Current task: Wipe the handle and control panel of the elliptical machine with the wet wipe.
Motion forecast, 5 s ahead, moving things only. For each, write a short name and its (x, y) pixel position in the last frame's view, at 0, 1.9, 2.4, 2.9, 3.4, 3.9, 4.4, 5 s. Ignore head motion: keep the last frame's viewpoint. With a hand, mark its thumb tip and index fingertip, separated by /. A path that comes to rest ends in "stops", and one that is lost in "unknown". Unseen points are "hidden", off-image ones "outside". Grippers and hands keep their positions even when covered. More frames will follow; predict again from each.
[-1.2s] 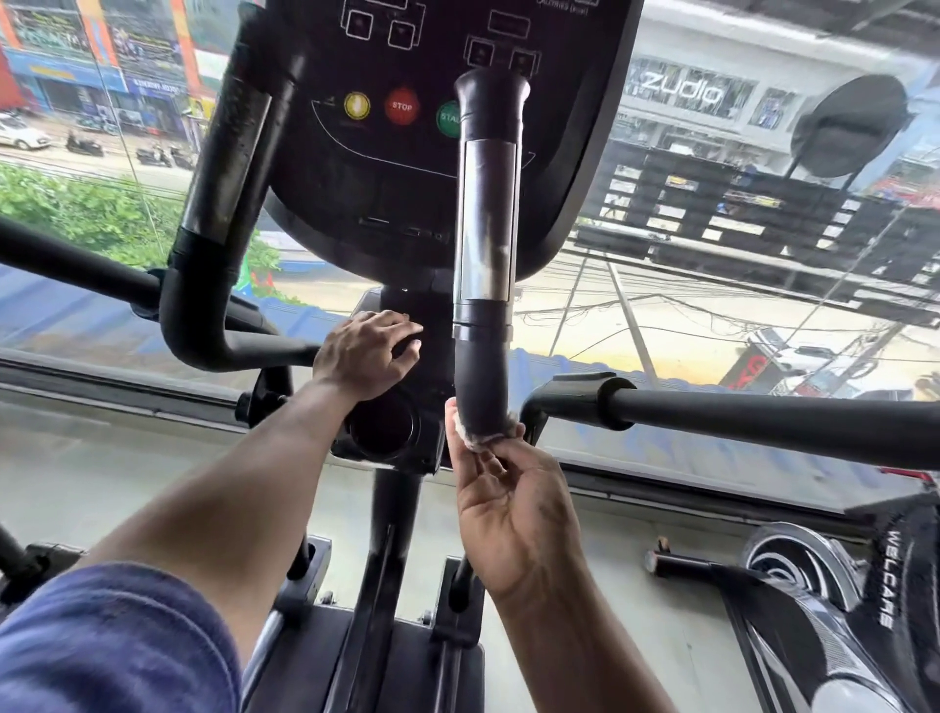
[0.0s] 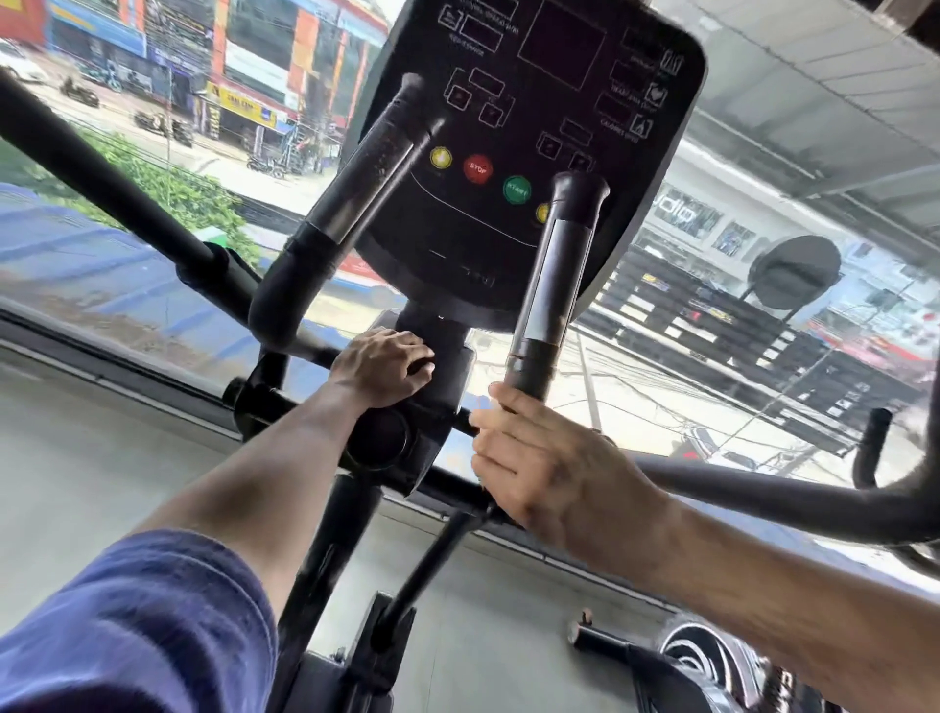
white wet wipe: hidden (481, 430) (492, 444) (506, 460) (520, 477) (405, 456) (387, 355) (397, 321)
left hand: (431, 366)/(430, 353) (425, 367)/(424, 351) (426, 365)/(427, 351) (432, 366)/(433, 346) (424, 439)/(414, 385) (374, 292)/(399, 214) (383, 238)/(384, 148) (382, 236)/(386, 152)
right hand: (492, 450)/(488, 470) (487, 435)/(477, 442) unknown

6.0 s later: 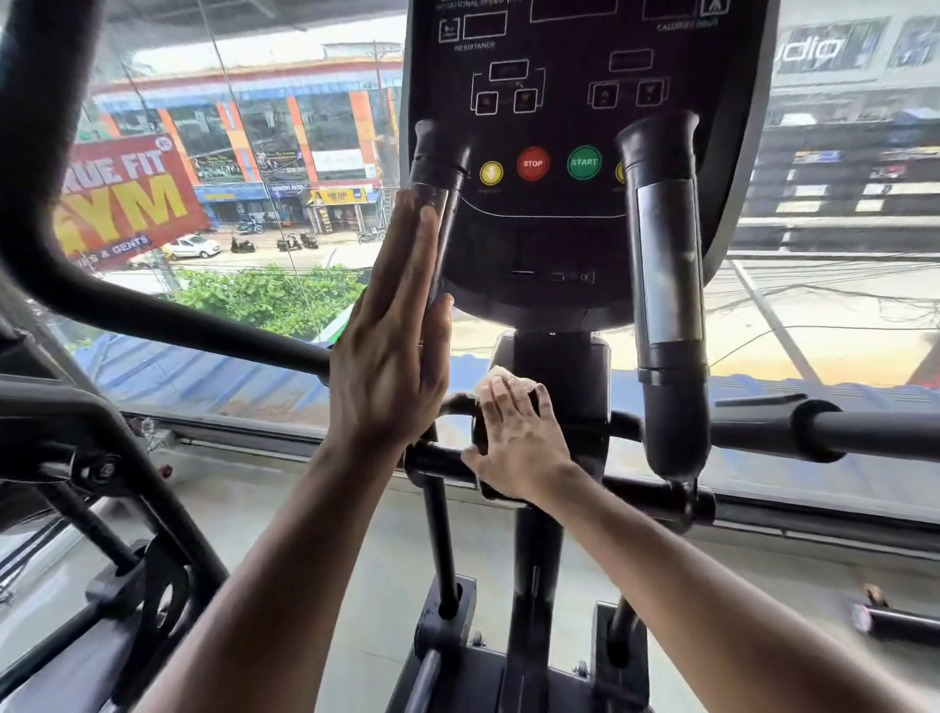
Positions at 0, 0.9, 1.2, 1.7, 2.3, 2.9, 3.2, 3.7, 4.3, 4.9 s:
white wet wipe: (495, 376) (592, 354) (587, 351) (509, 370) (567, 357) (579, 456) (572, 497) (533, 412) (470, 454) (477, 476)
left hand: (430, 289)/(415, 215) (446, 290)/(420, 217) (443, 293)/(417, 216) (444, 294)/(418, 216) (441, 292)/(416, 215) (435, 291)/(408, 220) (439, 290)/(411, 219) (444, 291)/(411, 219) (450, 299)/(416, 219) (449, 304)/(418, 222)
right hand: (471, 438)/(493, 378) (554, 373)/(594, 350) (550, 368)/(589, 349) (461, 407)/(489, 365) (533, 376)/(573, 347) (596, 475)/(572, 455) (599, 503)/(574, 499) (535, 473)/(529, 411) (510, 472)/(464, 457) (488, 471)/(477, 470)

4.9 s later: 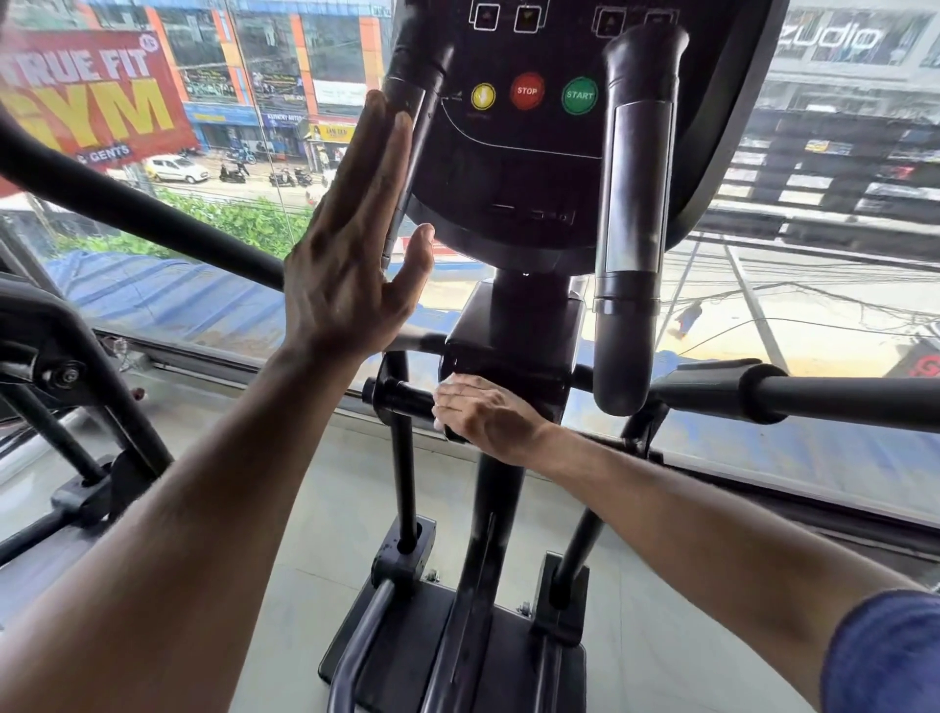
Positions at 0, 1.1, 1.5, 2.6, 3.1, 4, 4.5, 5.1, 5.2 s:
white wet wipe: (439, 412) (502, 388) hidden hidden hidden hidden (512, 451) (656, 187) (692, 97)
left hand: (416, 216)/(391, 121) (416, 212)/(381, 123) (412, 213)/(379, 122) (399, 220)/(379, 119) (400, 227)/(382, 124) (401, 219)/(390, 122) (400, 213)/(388, 118) (452, 167)/(391, 23) (465, 133)/outside
right hand: (450, 407)/(440, 406) (504, 382)/(503, 376) (474, 399)/(470, 408) (487, 431)/(484, 424) (482, 433)/(483, 428) (507, 442)/(484, 436) (514, 433)/(500, 428) (671, 131)/(651, 85) (716, 46)/(689, 19)

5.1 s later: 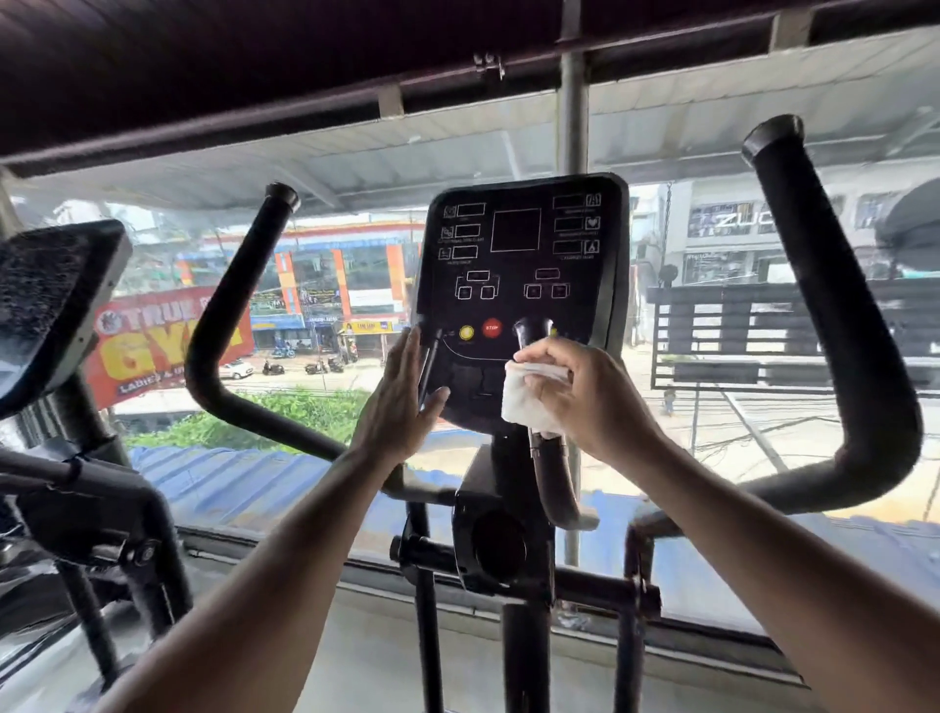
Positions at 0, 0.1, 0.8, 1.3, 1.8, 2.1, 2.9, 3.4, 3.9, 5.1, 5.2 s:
white wet wipe: (532, 395) (539, 358) (544, 261) (518, 182) (454, 192) (447, 185) (468, 184) (483, 185) (499, 179) (566, 172) (566, 170)
left hand: (445, 384)/(411, 324) (451, 366)/(411, 309) (411, 308)/(414, 287) (468, 258)/(444, 216) (473, 256)/(453, 221) stops
right hand: (533, 372)/(519, 358) (545, 339)/(529, 334) (552, 244)/(538, 236) (531, 195)/(519, 192) (462, 196)/(458, 198) (446, 201)/(443, 205) (464, 195)/(469, 197) (479, 204)/(486, 201) (485, 205)/(492, 201) (538, 199)/(553, 199) (533, 197)/(549, 198)

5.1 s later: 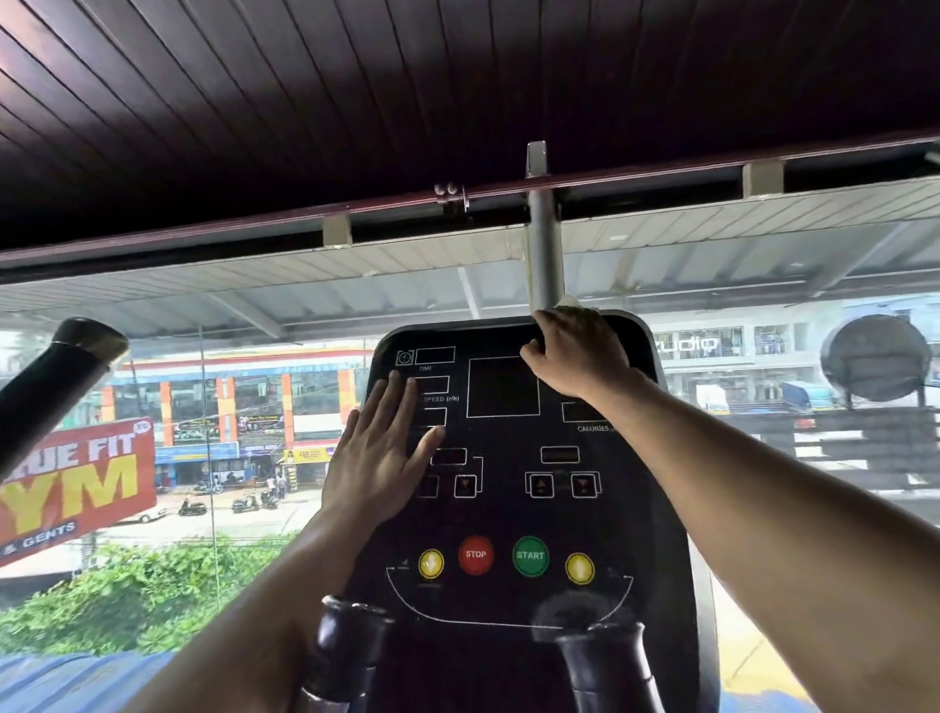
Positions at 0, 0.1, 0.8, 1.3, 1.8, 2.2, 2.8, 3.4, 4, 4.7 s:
white wet wipe: (567, 306) (567, 303) hidden hidden (667, 346) (677, 380) (676, 384) (665, 377) (602, 349) (609, 343)
right hand: (532, 340)/(549, 340) (524, 338)/(543, 338) (582, 332)/(598, 319) (629, 340)/(628, 308) (601, 376)/(646, 324) (605, 412)/(651, 357) (604, 424)/(655, 361) (585, 421)/(638, 363) (560, 392)/(588, 343) (538, 385)/(596, 332)

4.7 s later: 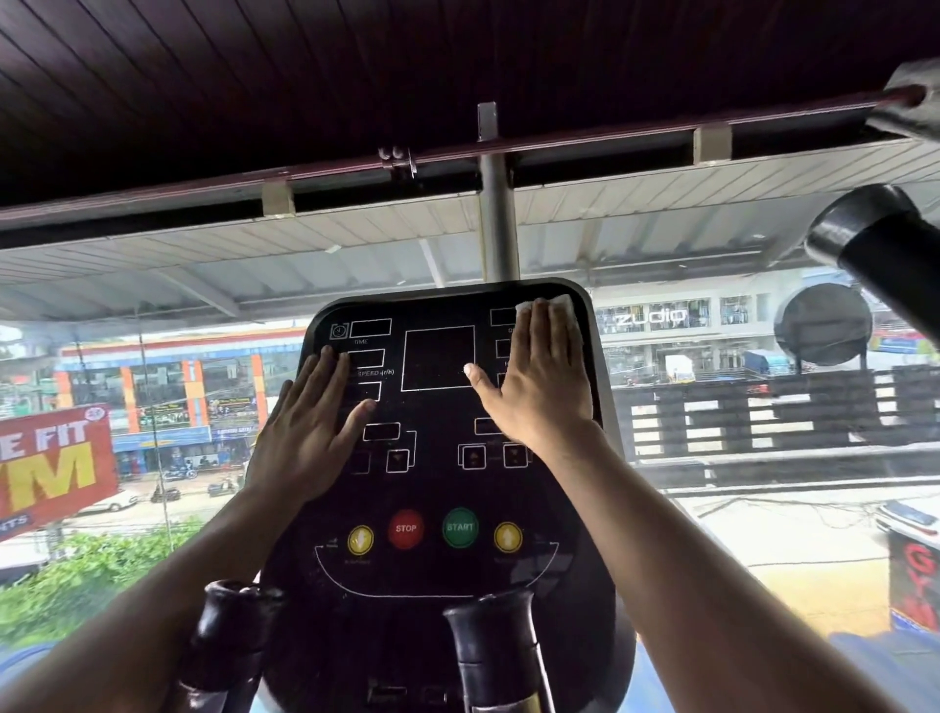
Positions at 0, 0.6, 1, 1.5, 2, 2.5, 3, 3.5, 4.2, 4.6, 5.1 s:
white wet wipe: (545, 312) (503, 297) (495, 301) (450, 299) (401, 308) (368, 308) (336, 334) (294, 338) (286, 354) (289, 339) (314, 382)
left hand: (366, 403)/(341, 352) (364, 403)/(341, 351) (364, 401)/(342, 350) (353, 436)/(329, 380) (344, 436)/(323, 383) (347, 440)/(323, 386) (319, 478)/(290, 428) (313, 478)/(300, 428) (304, 477)/(291, 425) (307, 477)/(292, 428) (308, 482)/(301, 432)
right hand: (473, 356)/(534, 301) (435, 354)/(489, 296) (442, 355)/(483, 297) (419, 356)/(448, 295) (379, 375)/(391, 304) (375, 373)/(362, 309) (355, 393)/(329, 333) (315, 383)/(294, 328) (304, 372)/(295, 364) (303, 375)/(283, 358) (345, 437)/(304, 384)

